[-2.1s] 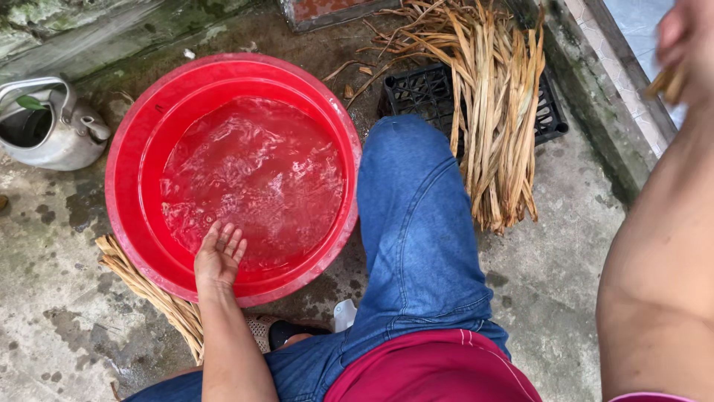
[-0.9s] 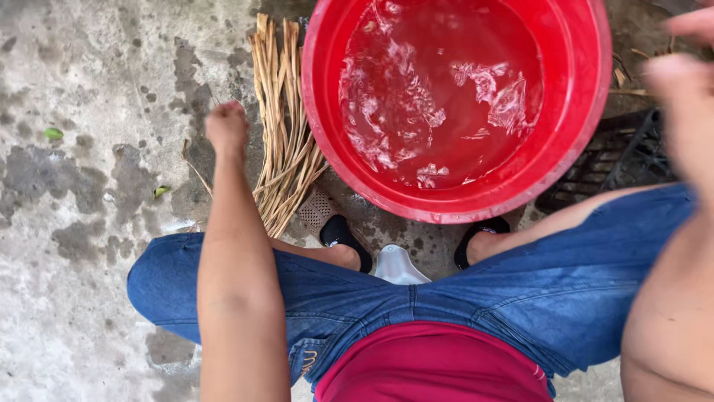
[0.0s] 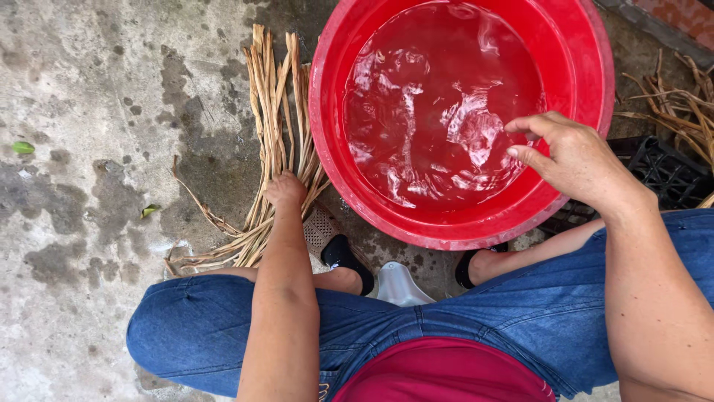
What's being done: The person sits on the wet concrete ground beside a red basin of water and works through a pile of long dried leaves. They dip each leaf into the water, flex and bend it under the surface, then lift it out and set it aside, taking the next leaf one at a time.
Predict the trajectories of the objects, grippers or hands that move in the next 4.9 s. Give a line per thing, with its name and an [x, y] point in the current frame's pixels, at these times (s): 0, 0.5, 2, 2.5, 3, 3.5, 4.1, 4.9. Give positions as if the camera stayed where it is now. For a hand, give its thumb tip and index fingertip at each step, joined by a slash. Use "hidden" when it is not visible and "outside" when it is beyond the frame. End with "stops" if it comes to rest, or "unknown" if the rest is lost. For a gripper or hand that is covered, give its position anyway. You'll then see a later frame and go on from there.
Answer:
small bunch of long dried leaves: hidden [268, 148] [405, 54] [434, 19] [433, 21] [426, 40] [424, 49] [470, 100]
left hand: [293, 178]/[280, 170] [273, 148]/[262, 150] [317, 132]/[311, 102] [286, 107]/[263, 77] [362, 126]/[361, 108] [376, 148]/[367, 137] [429, 140]/[402, 141] [425, 174]/[421, 166]
right hand: [513, 154]/[511, 125] [506, 157]/[503, 128] [510, 46]/[505, 40] [449, 132]/[452, 131] [448, 129]/[454, 137] [430, 108]/[423, 128] [413, 131]/[402, 136] [470, 111]/[461, 124]

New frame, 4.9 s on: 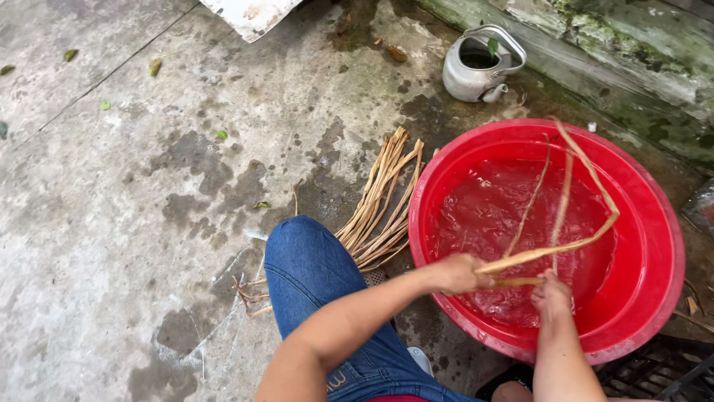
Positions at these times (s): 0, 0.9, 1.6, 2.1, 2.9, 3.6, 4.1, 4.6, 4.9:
small bunch of long dried leaves: [552, 250] [519, 236] [477, 204] [523, 250] [477, 225] [486, 267] [465, 216] [496, 245] [489, 267]
left hand: [493, 285]/[491, 280] [455, 260]/[457, 254] [415, 229]/[419, 225] [454, 267]/[456, 262] [429, 235]/[427, 230] [422, 253]/[425, 257] [417, 222]/[415, 234] [450, 280]/[455, 279] [424, 266]/[426, 266]
right hand: [549, 263]/[537, 270] [534, 242]/[520, 251] [533, 235]/[522, 246] [497, 233]/[487, 240] [551, 234]/[555, 229] [564, 255]/[553, 261] [555, 241]/[545, 246] [479, 238]/[468, 249] [525, 240]/[512, 247]

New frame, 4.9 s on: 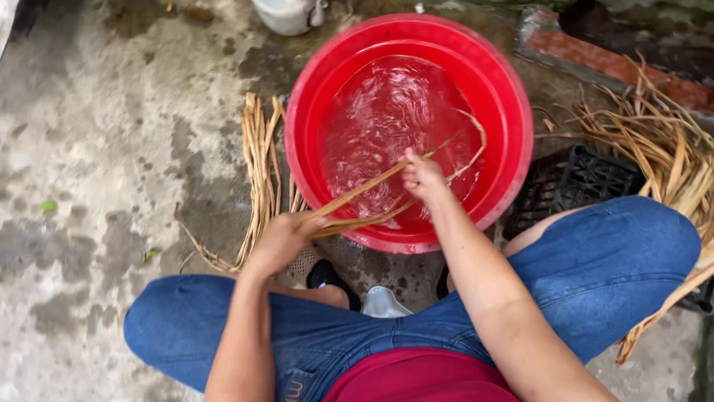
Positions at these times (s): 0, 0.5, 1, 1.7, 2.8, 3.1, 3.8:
small bunch of long dried leaves: [385, 184] [366, 187] [357, 158] [349, 152] [356, 146] [369, 141] [352, 148]
left hand: [323, 219]/[328, 217] [254, 216]/[260, 217] [310, 214]/[306, 210] [314, 197]/[311, 196] [333, 183]/[336, 190] [337, 187]/[338, 195] [285, 199]/[287, 209]
right hand: [405, 142]/[398, 154] [485, 133]/[475, 135] [337, 183]/[331, 208] [342, 180]/[338, 212] [367, 161]/[355, 182] [365, 151]/[355, 159] [473, 146]/[464, 145]

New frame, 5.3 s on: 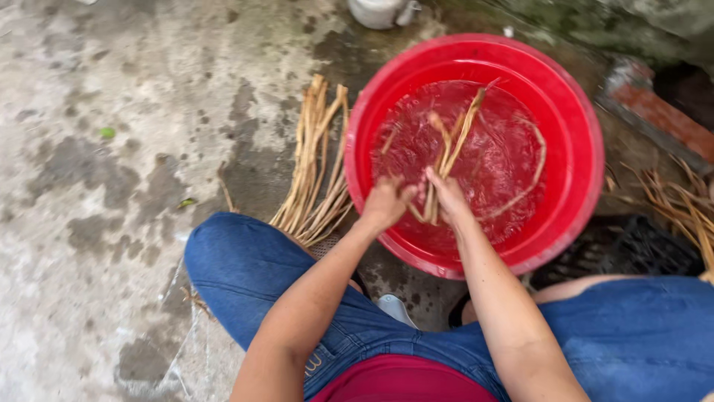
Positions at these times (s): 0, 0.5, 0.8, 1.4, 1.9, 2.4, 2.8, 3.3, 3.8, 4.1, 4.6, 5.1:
small bunch of long dried leaves: [448, 156] [465, 154] [470, 199] [456, 200] [430, 165] [445, 186] [435, 199] [436, 186] [450, 206] [435, 186] [439, 170] [417, 178]
left hand: [415, 188]/[402, 178] [443, 180]/[440, 182] [444, 218]/[442, 223] [442, 226]/[449, 226] [421, 195]/[421, 199] [424, 215]/[427, 219] [431, 222]/[433, 223] [425, 201]/[422, 208] [431, 228]/[434, 227] [424, 214]/[421, 228] [425, 204]/[427, 214] [409, 192]/[408, 205]
right hand: [426, 164]/[421, 176] [440, 165]/[429, 165] [490, 157]/[485, 163] [478, 160]/[471, 171] [429, 169]/[418, 182] [523, 178]/[495, 173] [451, 177]/[445, 181] [466, 168]/[445, 170] [482, 170]/[464, 177] [426, 177]/[427, 184] [421, 175]/[420, 184] [467, 186]/[475, 139]

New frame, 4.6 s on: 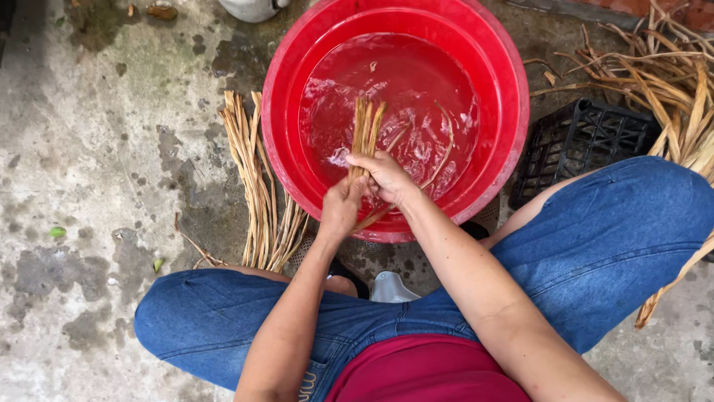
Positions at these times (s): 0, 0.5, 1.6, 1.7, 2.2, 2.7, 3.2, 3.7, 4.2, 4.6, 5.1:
small bunch of long dried leaves: [364, 140] [348, 156] [378, 100] [374, 112] [549, 15] outside hidden hidden hidden hidden hidden
small bunch of long dried leaves: hidden hidden hidden hidden hidden hidden hidden hidden hidden [259, 189] [213, 153]
left hand: [364, 178]/[372, 186] [345, 173]/[353, 185] [389, 160]/[389, 167] [380, 136]/[390, 146] [348, 102]/[372, 111] [364, 125]/[371, 119] [337, 129]/[342, 122] [207, 160]/[208, 155] [320, 222]/[290, 209] [260, 192]/[252, 202] [214, 178]/[206, 176]
right hand: [349, 151]/[353, 160] [399, 142]/[385, 94] [409, 157]/[410, 163] [389, 173]/[394, 185] [681, 71]/[655, 77] outside [663, 253]/[684, 261] [456, 106]/[454, 87] [405, 147]/[401, 128] [406, 150]/[402, 131] [407, 157]/[402, 136]

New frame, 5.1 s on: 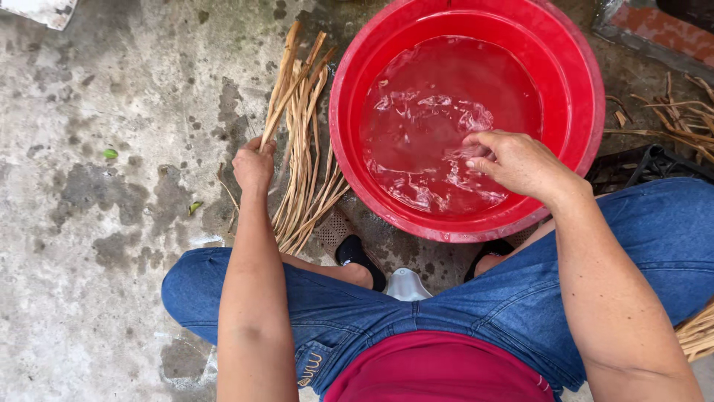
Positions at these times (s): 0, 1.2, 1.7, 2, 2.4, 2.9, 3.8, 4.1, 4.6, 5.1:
small bunch of long dried leaves: [276, 117] [458, 77] [406, 95] [461, 77] [455, 81] [470, 98] [445, 129] [332, 118] [434, 119] [399, 145]
left hand: [271, 141]/[264, 137] [369, 114]/[368, 93] [410, 194]/[408, 176] [410, 177]/[400, 160] [430, 158]/[432, 164] [437, 187]/[437, 200] [363, 202]/[363, 207] [271, 177]/[269, 186] [376, 181]/[376, 194] [312, 184]/[309, 197]
right hand: [470, 163]/[468, 141] [463, 138]/[491, 129] [427, 169]/[431, 162] [436, 162]/[439, 160] [425, 139]/[413, 157] [451, 137]/[442, 154] [457, 143]/[447, 153] [517, 150]/[502, 149] [382, 158]/[373, 170] [517, 141]/[507, 150]

